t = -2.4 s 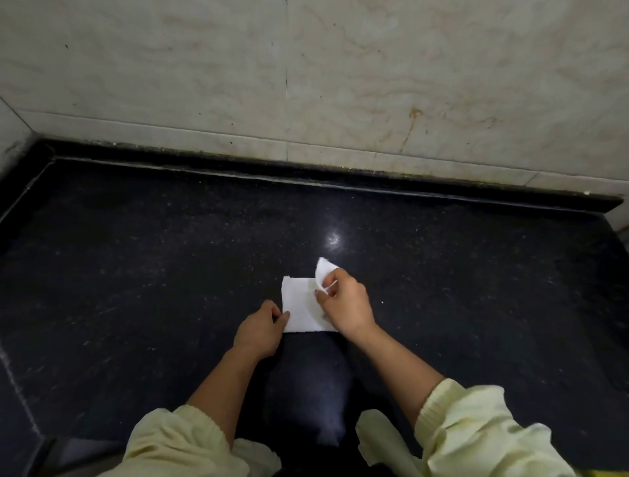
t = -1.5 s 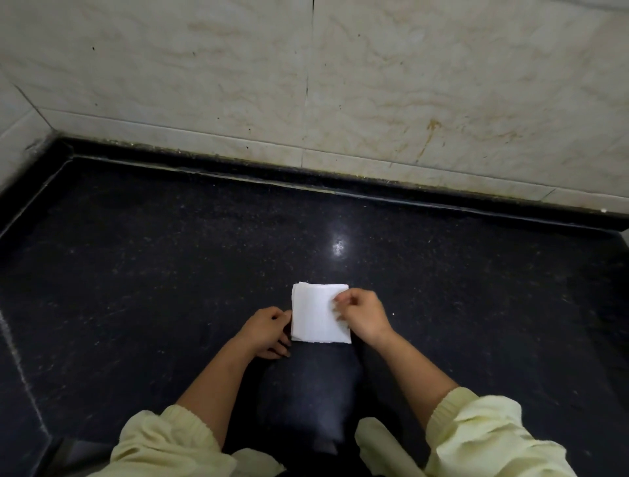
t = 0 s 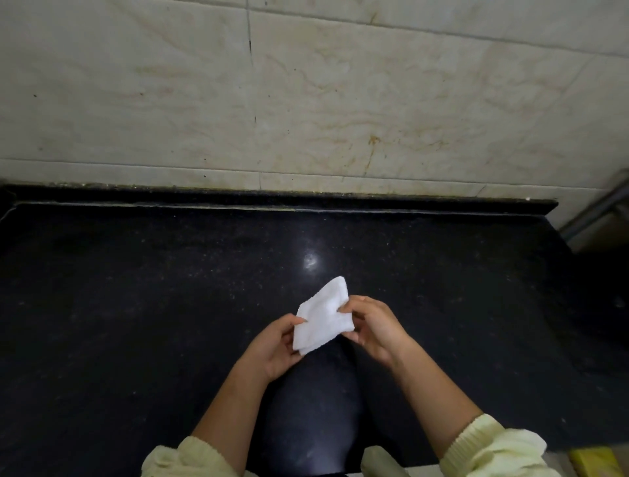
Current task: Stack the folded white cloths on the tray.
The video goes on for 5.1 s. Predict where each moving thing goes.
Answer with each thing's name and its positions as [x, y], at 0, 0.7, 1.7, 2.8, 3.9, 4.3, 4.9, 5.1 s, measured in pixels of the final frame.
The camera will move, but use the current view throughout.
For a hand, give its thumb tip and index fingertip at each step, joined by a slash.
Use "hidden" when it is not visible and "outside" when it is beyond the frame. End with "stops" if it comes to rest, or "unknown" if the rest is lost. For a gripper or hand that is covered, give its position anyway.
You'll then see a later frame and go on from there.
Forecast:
folded white cloth: [322, 316] [502, 345] outside outside outside stops
left hand: [306, 323]/[313, 322] [487, 345]/[480, 319] outside outside outside outside outside outside
right hand: [339, 312]/[333, 304] [531, 351]/[526, 332] outside outside outside outside outside outside

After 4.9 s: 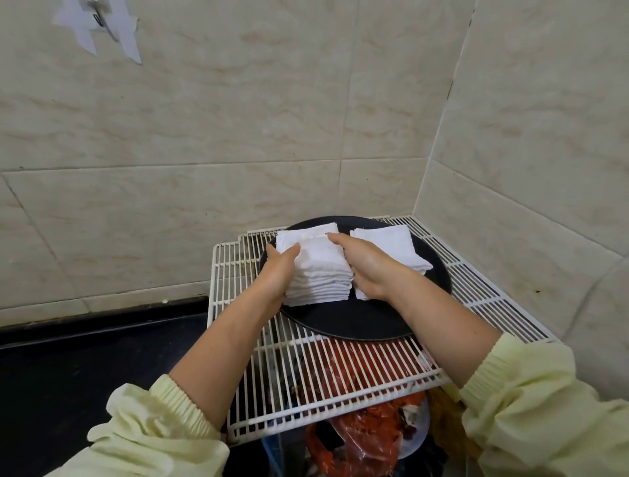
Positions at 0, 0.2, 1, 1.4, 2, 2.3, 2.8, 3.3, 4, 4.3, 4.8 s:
left hand: [295, 241]/[264, 242] [278, 231]/[264, 212] [304, 267]/[290, 228] [310, 305]/[268, 233] [301, 293]/[264, 235] [309, 289]/[268, 238] [279, 249]/[275, 224] [288, 227]/[295, 236] [376, 209]/[366, 216] [384, 232]/[373, 244] [383, 240]/[372, 250]
right hand: [320, 232]/[319, 244] [334, 225]/[330, 222] [321, 252]/[316, 234] [299, 227]/[300, 238] [266, 220]/[287, 231] [276, 209]/[292, 232] [306, 278]/[304, 240] [292, 289]/[309, 254] [422, 216]/[412, 230] [421, 234]/[407, 241] [412, 241]/[390, 250]

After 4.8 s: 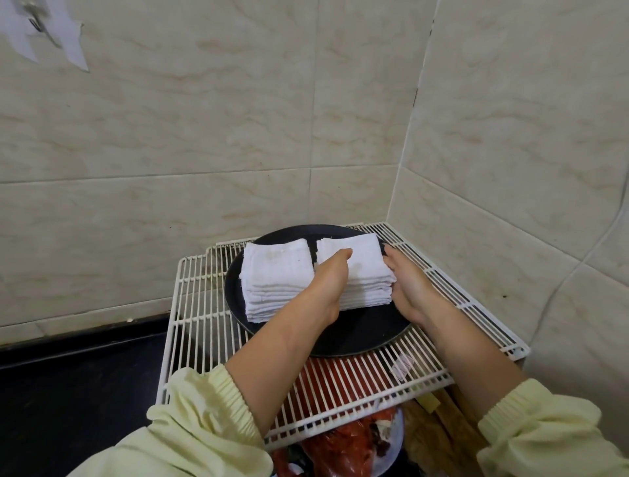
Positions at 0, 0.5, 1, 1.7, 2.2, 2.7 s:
left hand: [349, 249]/[342, 259] [350, 246]/[339, 257] [353, 250]/[333, 224] [357, 312]/[342, 237] [362, 303]/[340, 242] [354, 302]/[334, 243]
right hand: [381, 249]/[359, 258] [385, 243]/[372, 253] [362, 234]/[359, 230] [395, 245]/[386, 255] [391, 247]/[383, 249] [336, 225]/[340, 248]

